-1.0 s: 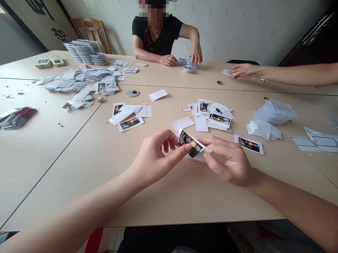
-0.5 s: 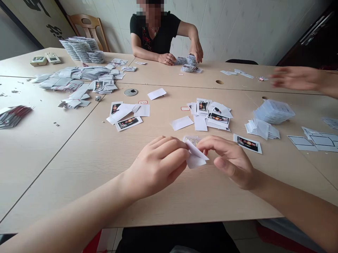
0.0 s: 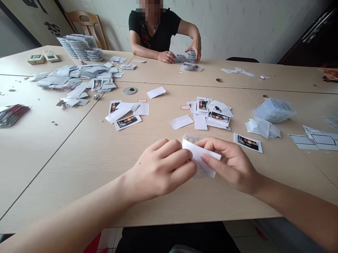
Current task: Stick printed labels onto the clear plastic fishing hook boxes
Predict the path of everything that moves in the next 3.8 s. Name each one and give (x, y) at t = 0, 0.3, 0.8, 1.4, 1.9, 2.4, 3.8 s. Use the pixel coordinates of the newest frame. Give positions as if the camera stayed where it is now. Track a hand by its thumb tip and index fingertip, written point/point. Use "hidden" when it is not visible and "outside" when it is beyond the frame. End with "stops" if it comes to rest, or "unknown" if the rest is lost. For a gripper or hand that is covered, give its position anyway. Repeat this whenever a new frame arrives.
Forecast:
black printed sticker label: (198, 159) (195, 150) (189, 146) (189, 155) (189, 156) (194, 169) (196, 160)
white label backing paper: (203, 156) (203, 142) (197, 142) (198, 150) (198, 151) (208, 171) (201, 161)
left hand: (187, 162)/(187, 169) (192, 166)/(195, 161) (192, 144)/(184, 145) (195, 154)/(191, 159) (191, 154)/(192, 158) (196, 171)/(193, 173) (196, 164)/(189, 162)
right hand: (203, 156)/(210, 165) (209, 148)/(215, 157) (203, 155)/(206, 161) (200, 151)/(200, 158) (199, 154)/(204, 163) (201, 160)/(203, 174) (202, 164)/(212, 174)

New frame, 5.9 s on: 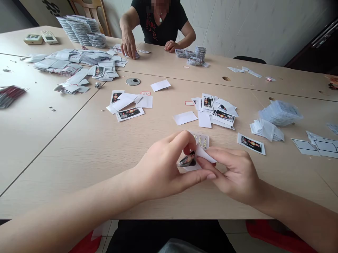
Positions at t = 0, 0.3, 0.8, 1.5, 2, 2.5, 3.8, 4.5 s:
black printed sticker label: (188, 161) (187, 161) (187, 164) (185, 160) (184, 158) (190, 156) (194, 153) (195, 145)
white label backing paper: (203, 157) (203, 162) (201, 158) (201, 155) (199, 166) (201, 164) (202, 163) (197, 156)
left hand: (212, 176)/(194, 157) (197, 160)/(196, 157) (190, 159)/(191, 163) (191, 156)/(189, 161) (193, 157)/(194, 160) (195, 158)/(198, 144) (197, 158)/(200, 148) (192, 146)/(189, 152)
right hand: (203, 162)/(208, 174) (208, 161)/(210, 173) (202, 164)/(207, 176) (200, 163)/(213, 176) (203, 159)/(216, 174) (205, 153)/(213, 171) (201, 155)/(210, 170) (205, 147)/(210, 167)

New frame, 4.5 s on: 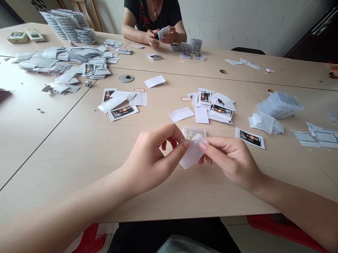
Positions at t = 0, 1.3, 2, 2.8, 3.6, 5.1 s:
black printed sticker label: (190, 143) (181, 132) (176, 127) (170, 124) (161, 120) (156, 114)
white label backing paper: (192, 154) (190, 145) (188, 141) (188, 141) (186, 141) (205, 122)
left hand: (187, 144)/(184, 150) (183, 129)/(174, 140) (177, 122)/(169, 131) (169, 116)/(164, 126) (163, 108)/(157, 120) (156, 102)/(151, 114)
right hand: (201, 144)/(207, 165) (202, 141)/(198, 161) (200, 143)/(197, 160) (200, 144)/(195, 160) (199, 145)/(195, 161) (215, 126)/(210, 139)

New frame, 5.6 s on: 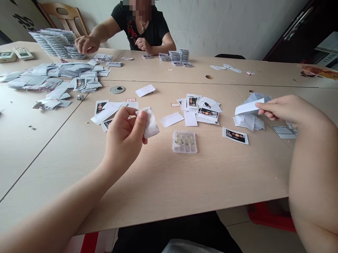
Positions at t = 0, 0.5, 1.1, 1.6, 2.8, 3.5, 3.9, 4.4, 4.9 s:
black printed sticker label: (148, 122) (152, 127) (168, 148) (182, 166) (182, 146) (187, 152) (187, 149) (182, 142) (195, 124)
white label backing paper: (249, 107) (244, 117) (244, 117) (244, 117) hidden hidden hidden hidden hidden
left hand: (147, 113)/(145, 121) (154, 117)/(145, 121) (178, 151)/(172, 138) (183, 179)/(190, 153) (180, 160)/(183, 145) (180, 149)/(172, 166) (180, 152)/(176, 164) (179, 146)/(171, 157) (183, 153)/(178, 131)

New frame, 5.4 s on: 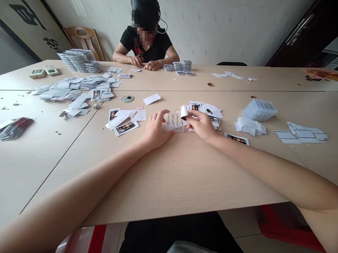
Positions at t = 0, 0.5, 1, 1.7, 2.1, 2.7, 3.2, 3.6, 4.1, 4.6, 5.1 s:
black printed sticker label: (185, 112) (180, 118) (176, 121) stops
left hand: (173, 132)/(169, 114) (174, 134)/(169, 115) (174, 122)/(168, 123) (173, 121)/(169, 121) (171, 123)/(168, 125) (170, 122)/(167, 123) (169, 121)/(165, 123) (169, 122)/(165, 124) (171, 123)/(167, 123) stops
right hand: (183, 116)/(182, 118) (180, 118)/(185, 127) (178, 121)/(187, 130) (180, 120)/(185, 130) (180, 120)/(185, 130) (181, 120)/(182, 125) (179, 122)/(181, 125) (180, 121)/(180, 123) (180, 121)/(183, 126) (179, 122)/(182, 124) (180, 121)/(185, 127)

